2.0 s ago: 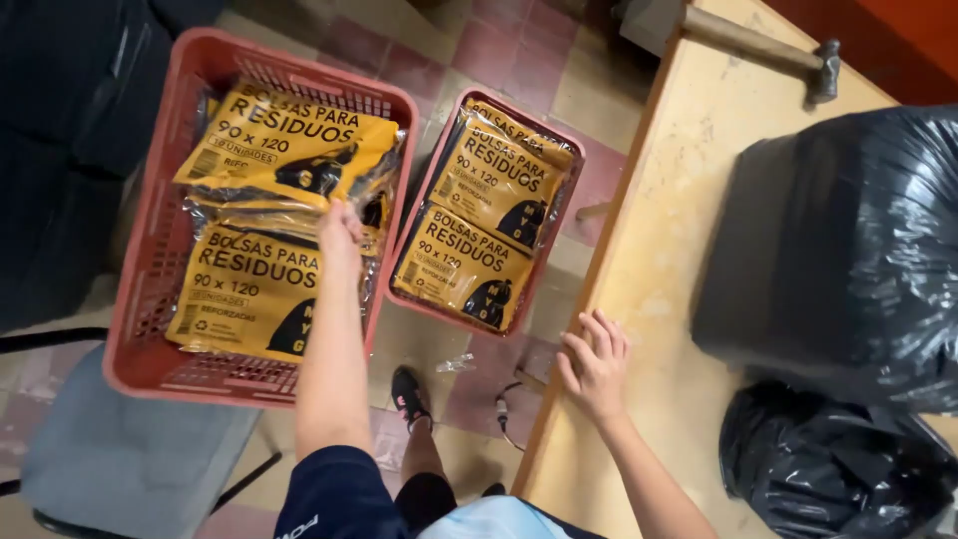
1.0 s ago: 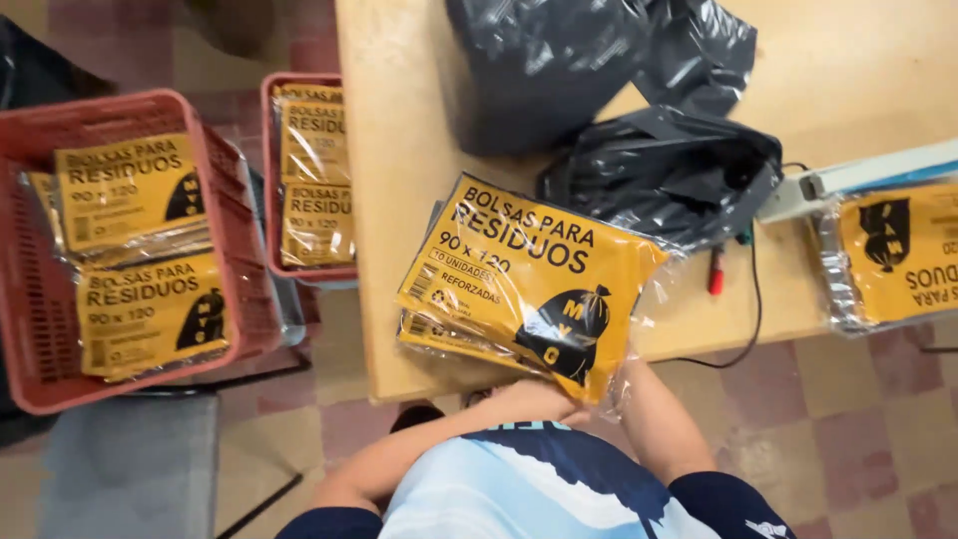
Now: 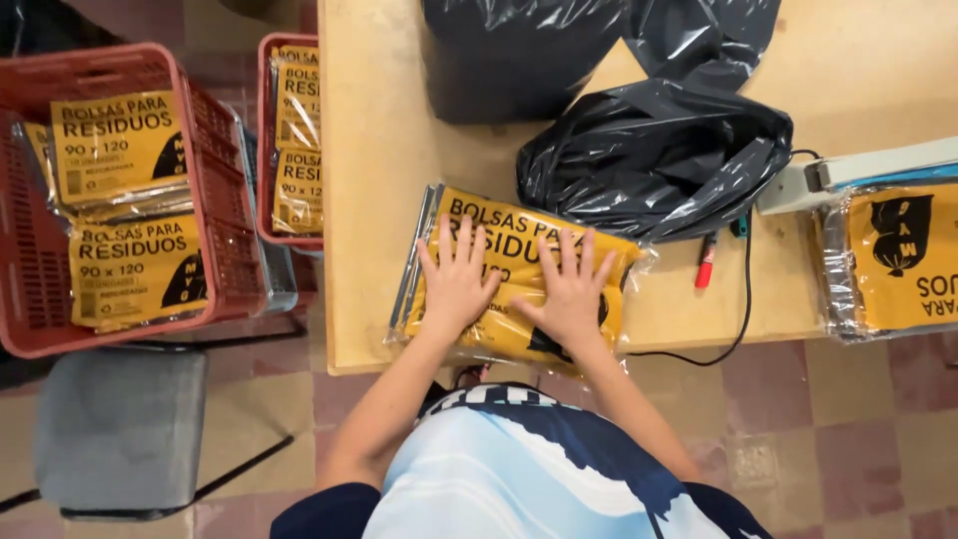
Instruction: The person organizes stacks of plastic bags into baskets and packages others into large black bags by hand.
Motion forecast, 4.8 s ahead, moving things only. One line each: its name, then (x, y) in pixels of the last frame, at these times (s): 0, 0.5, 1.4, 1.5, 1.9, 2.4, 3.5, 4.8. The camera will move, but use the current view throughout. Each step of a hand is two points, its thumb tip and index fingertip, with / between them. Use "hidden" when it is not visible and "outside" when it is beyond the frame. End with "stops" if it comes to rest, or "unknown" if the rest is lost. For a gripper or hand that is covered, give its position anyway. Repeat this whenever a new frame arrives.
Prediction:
bunch of yellow trash bag packs: (516, 281) (513, 287) (514, 282) (515, 283) (516, 287) (508, 296) (518, 288) (597, 301)
bunch of yellow trash bag packs: (118, 147) (118, 147) (118, 147) (118, 147) (118, 147) (118, 147) (118, 147) (116, 127)
left hand: (500, 268)/(482, 228) (520, 279)/(509, 231) (542, 285)/(514, 233) (542, 286)/(514, 233) (544, 291)/(516, 231) (544, 290)/(515, 233) (540, 294)/(516, 237) (171, 154)/(193, 174)
right hand: (511, 294)/(543, 237) (508, 300)/(534, 241) (514, 324)/(548, 256) (514, 323)/(548, 256) (514, 324)/(549, 256) (514, 322)/(550, 254) (519, 325)/(552, 259) (310, 218)/(317, 196)

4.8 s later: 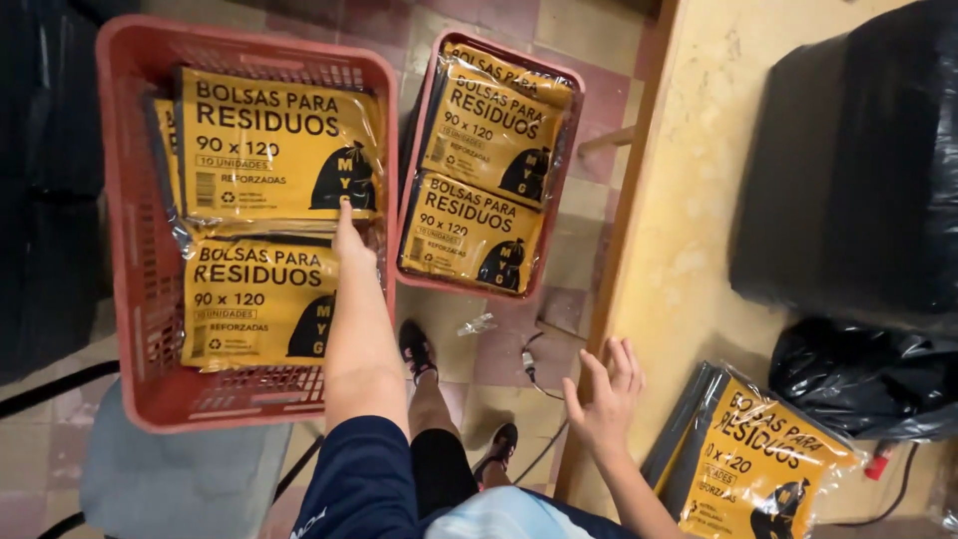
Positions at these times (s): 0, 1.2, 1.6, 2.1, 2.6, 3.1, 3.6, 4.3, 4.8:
bunch of yellow trash bag packs: (280, 150) (331, 379) (744, 529) outside outside (822, 530) (800, 488) (795, 471) (772, 475)
left hand: (346, 201)/(352, 218) (413, 397)/(393, 381) (520, 432)/(529, 376) (786, 528)/(747, 486) (768, 506)/(715, 478) outside/(825, 514) outside/(811, 507) (816, 520)/(832, 507) outside/(813, 510)
right hand: (568, 379)/(582, 356) (404, 335)/(416, 305) outside/(851, 512) outside (840, 478)/(870, 457) (765, 425)/(749, 385) (749, 405)/(728, 378) (751, 401)/(741, 393) (736, 383)/(725, 372)

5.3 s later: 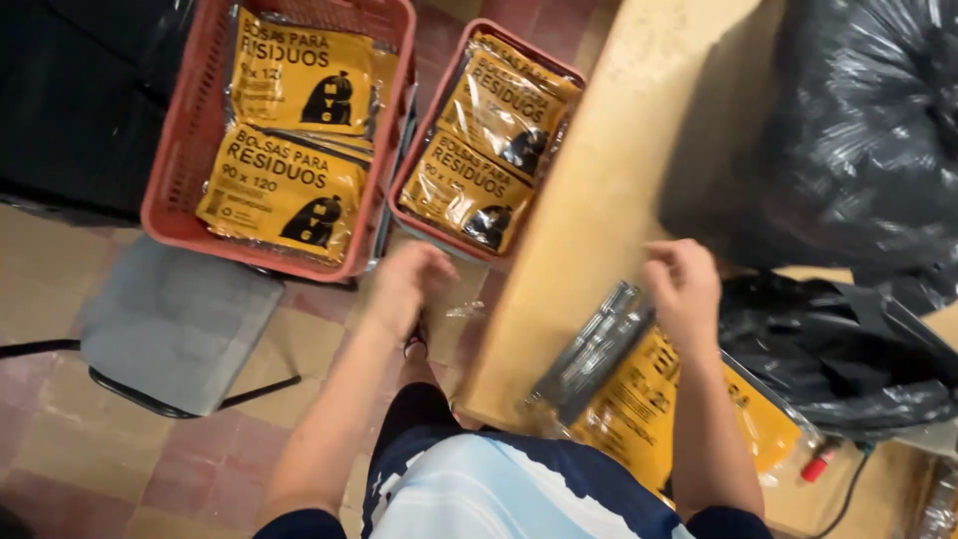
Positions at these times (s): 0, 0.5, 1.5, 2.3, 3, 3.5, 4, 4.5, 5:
bunch of yellow trash bag packs: (304, 75) (304, 75) (334, 224) (703, 395) (642, 396) (653, 410) (650, 402) (647, 406) (645, 409)
left hand: (427, 256)/(444, 257) (351, 139)/(345, 147) (416, 234)/(411, 218) (678, 405)/(658, 407) (655, 376)/(659, 356) (703, 417)/(700, 356) (701, 414)/(697, 352) stops
right hand: (641, 265)/(640, 252) (468, 257)/(499, 222) (430, 164)/(421, 172) (861, 502)/(895, 485) (756, 452)/(800, 458) (685, 421)/(739, 395) stops

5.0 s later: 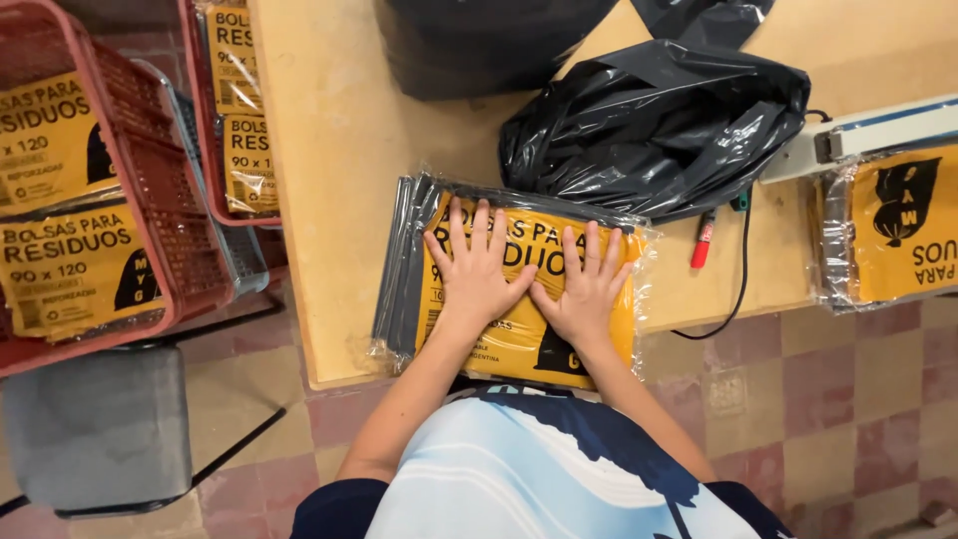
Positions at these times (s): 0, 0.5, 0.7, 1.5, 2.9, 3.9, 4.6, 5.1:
bunch of yellow trash bag packs: (518, 284) (520, 283) (518, 283) (514, 284) (515, 289) (493, 323) (648, 191) (673, 149)
left hand: (537, 267)/(501, 213) (537, 268)/(501, 213) (537, 265)/(501, 212) (436, 274)/(414, 244) (433, 269)/(402, 251) (408, 317)/(376, 306) (520, 231)/(481, 212) (612, 193)/(563, 183)
right hand: (532, 280)/(565, 228) (532, 280)/(565, 228) (532, 279)/(565, 228) (530, 281)/(567, 230) (529, 284)/(568, 231) (568, 336)/(547, 317) (767, 250)/(742, 190) (753, 140)/(740, 114)

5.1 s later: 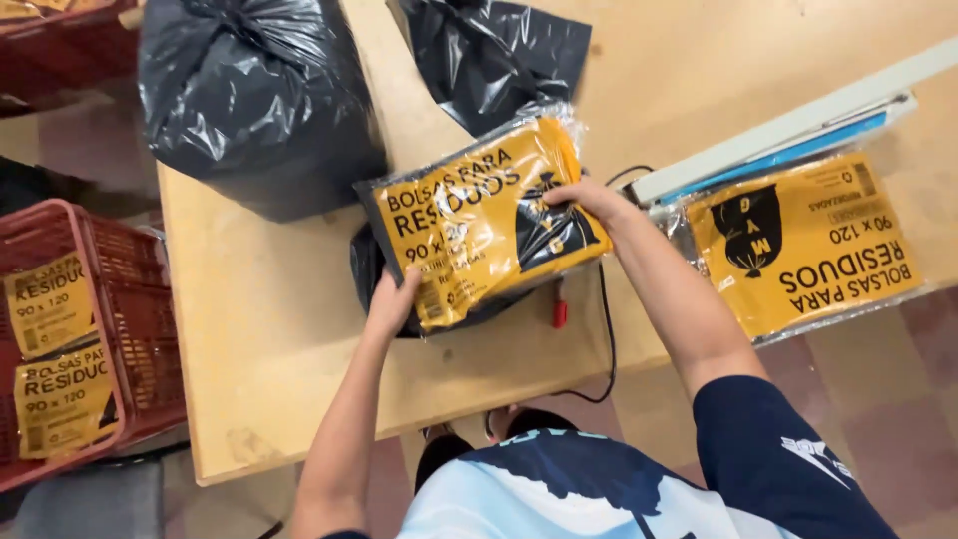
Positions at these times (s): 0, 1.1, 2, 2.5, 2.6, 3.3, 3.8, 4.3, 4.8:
bunch of yellow trash bag packs: (482, 222) (413, 358) (429, 320) (380, 334) (374, 338) (360, 351) (360, 348) (335, 359) (328, 365)
open black plastic bag: (382, 284) (328, 346) (307, 347) (323, 330) (325, 324) (336, 354) (326, 357) (314, 347) (324, 319)
left hand: (431, 267)/(408, 265) (288, 281)/(285, 274) (356, 369)/(352, 391) (404, 417)/(388, 407) (414, 413)/(388, 402) (443, 416)/(436, 390) (417, 430)/(421, 418) (392, 410)/(396, 413) (435, 364)/(437, 372)
right hand: (536, 202)/(539, 182) (477, 355)/(483, 317) (468, 315)/(480, 306) (401, 335)/(424, 301) (397, 339)/(420, 300) (392, 357)/(408, 323) (430, 382)/(446, 336) (379, 235)/(403, 247) (350, 208)/(383, 219)

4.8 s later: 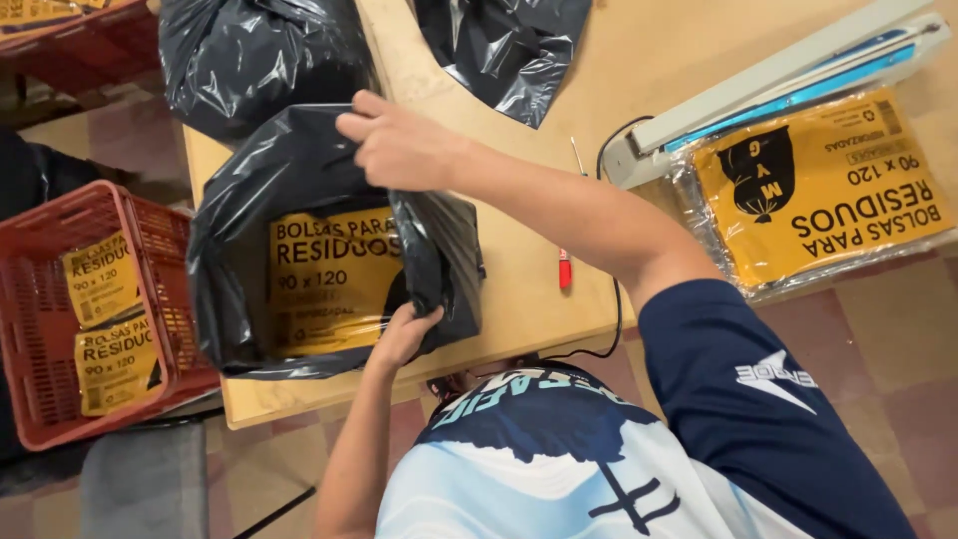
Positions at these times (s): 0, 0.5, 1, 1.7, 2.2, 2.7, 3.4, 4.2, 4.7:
open black plastic bag: (332, 247) (349, 257) (403, 212) (389, 194) (383, 249) (444, 239) (503, 209) stops
left hand: (444, 307)/(447, 316) (444, 367)/(440, 343) (455, 287)/(463, 269) (235, 250)/(219, 248) (305, 297)/(282, 274) (353, 272)/(337, 235) (120, 350)/(122, 347) (184, 301)/(186, 294) (216, 296)/(226, 298)
right hand: (353, 143)/(385, 155) (473, 317)/(456, 307) (507, 246)/(502, 237) (542, 180)/(547, 152) (459, 240)/(444, 197) (464, 224)/(448, 189) (170, 291)/(160, 276) (165, 338)/(166, 329) (118, 330)/(121, 324)

